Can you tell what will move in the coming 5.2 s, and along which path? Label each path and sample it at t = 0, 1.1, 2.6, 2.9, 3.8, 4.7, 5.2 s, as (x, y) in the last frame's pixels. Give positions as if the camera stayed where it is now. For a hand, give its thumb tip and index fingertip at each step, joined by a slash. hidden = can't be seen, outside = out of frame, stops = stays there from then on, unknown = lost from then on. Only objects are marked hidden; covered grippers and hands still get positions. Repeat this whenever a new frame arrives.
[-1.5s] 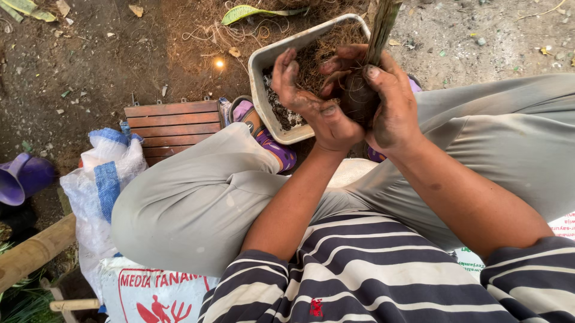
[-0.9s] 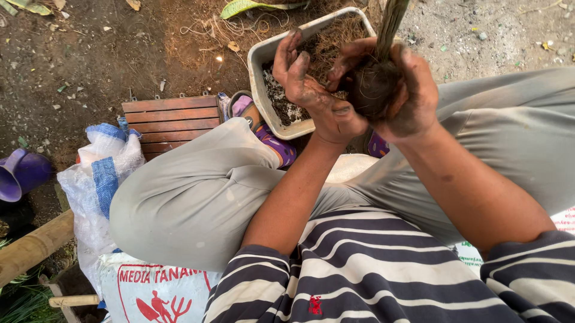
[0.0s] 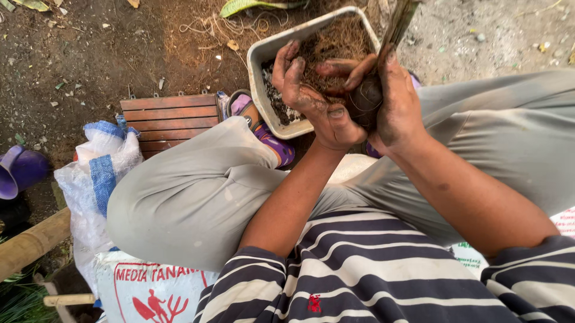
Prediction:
plant cutting with soil root ball: (369, 87) (383, 83) (399, 66) (395, 67) (417, 81) (374, 35) (366, 34)
left hand: (333, 107)/(294, 59) (348, 91)/(315, 54) (372, 84)/(321, 48) (379, 86)/(326, 51) (394, 94)/(358, 72) (365, 69)/(308, 19) (363, 72)/(312, 22)
right hand: (394, 48)/(355, 81) (406, 26)/(385, 72) (400, 34)/(391, 45) (398, 32)/(393, 40) (411, 48)/(419, 67) (381, 5)/(370, 19) (380, 0)/(363, 15)

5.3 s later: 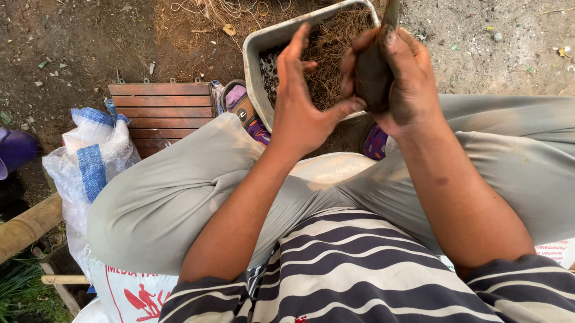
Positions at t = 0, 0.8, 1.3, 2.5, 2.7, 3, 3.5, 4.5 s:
plant cutting with soil root ball: (375, 67) (378, 73) (379, 61) (400, 97) (396, 86) (394, 86) (391, 80) (389, 74)
left hand: (365, 107)/(303, 33) (372, 114)/(317, 44) (359, 95)/(309, 39) (379, 123)/(350, 62) (378, 119)/(351, 65) (375, 112)/(322, 48) (378, 114)/(333, 44) (366, 108)/(323, 39)
right hand: (391, 31)/(362, 42) (435, 39)/(389, 52) (425, 40)/(389, 56) (404, 64)/(390, 76) (413, 36)/(396, 56) (410, 42)/(398, 49) (406, 28)/(403, 52) (406, 77)/(395, 38)

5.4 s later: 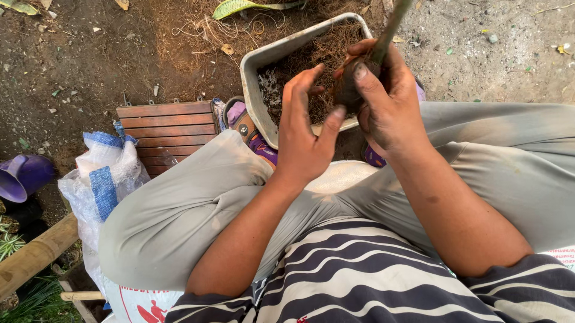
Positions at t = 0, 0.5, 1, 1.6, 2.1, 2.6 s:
plant cutting with soil root ball: (356, 79) (306, 89) (259, 66) (239, 72) (232, 74) (237, 78)
left hand: (340, 106)/(316, 70) (308, 99)/(303, 73) (272, 68)/(264, 70) (248, 58)/(245, 66) (240, 62)/(224, 62) (244, 62)/(225, 65)
right hand: (360, 64)/(355, 45) (327, 112)/(333, 55) (319, 86)/(325, 70) (287, 91)/(279, 77) (287, 84)/(277, 73) (278, 101)/(269, 93)

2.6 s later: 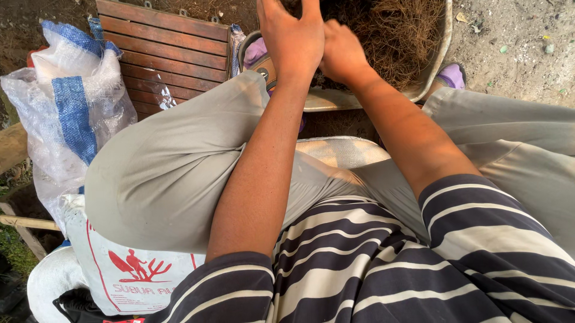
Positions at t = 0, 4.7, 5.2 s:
right hand: (318, 53)/(310, 39) (301, 81)/(305, 65) (304, 87)/(307, 76)

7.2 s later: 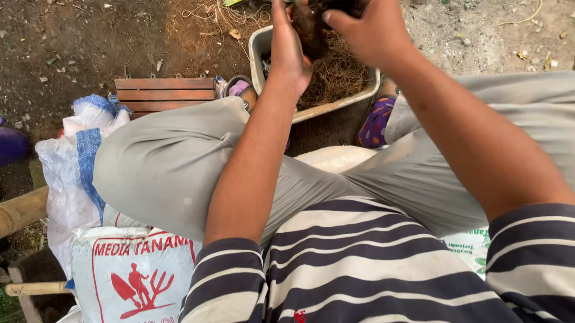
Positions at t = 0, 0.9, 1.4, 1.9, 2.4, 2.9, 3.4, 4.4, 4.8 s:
plant cutting with soil root ball: (311, 25) (351, 3) outside outside outside outside outside outside outside
left hand: (277, 2)/(298, 3) outside outside outside outside outside outside/(290, 8) outside outside
right hand: (331, 17)/(336, 5) (399, 43)/outside (353, 60)/outside (367, 31)/outside (351, 35)/outside (341, 49)/(336, 1) (351, 38)/(339, 3) (354, 36)/(349, 0) (343, 44)/(337, 4)

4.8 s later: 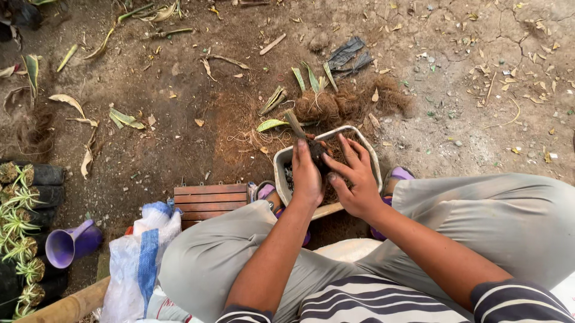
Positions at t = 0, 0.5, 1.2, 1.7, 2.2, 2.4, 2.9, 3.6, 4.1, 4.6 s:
plant cutting with soil root ball: (314, 148) (319, 151) (323, 148) (323, 153) (330, 140) (326, 139) (332, 152) (328, 148) (334, 143) (327, 147)
left hand: (299, 142)/(314, 139) (313, 143)/(318, 140) (307, 146)/(327, 146) (315, 146)/(327, 147) (329, 142)/(332, 129) (330, 142)/(333, 133) (336, 163)/(336, 144) (325, 168)/(324, 136) (335, 158)/(326, 133) (334, 158)/(319, 137)
right hand: (332, 179)/(324, 158) (344, 173)/(334, 157) (341, 172)/(335, 150) (338, 174)/(329, 154) (352, 157)/(344, 141) (347, 159)/(341, 143) (343, 166)/(356, 144) (339, 166)/(351, 140) (352, 158)/(370, 133) (343, 165)/(355, 137)

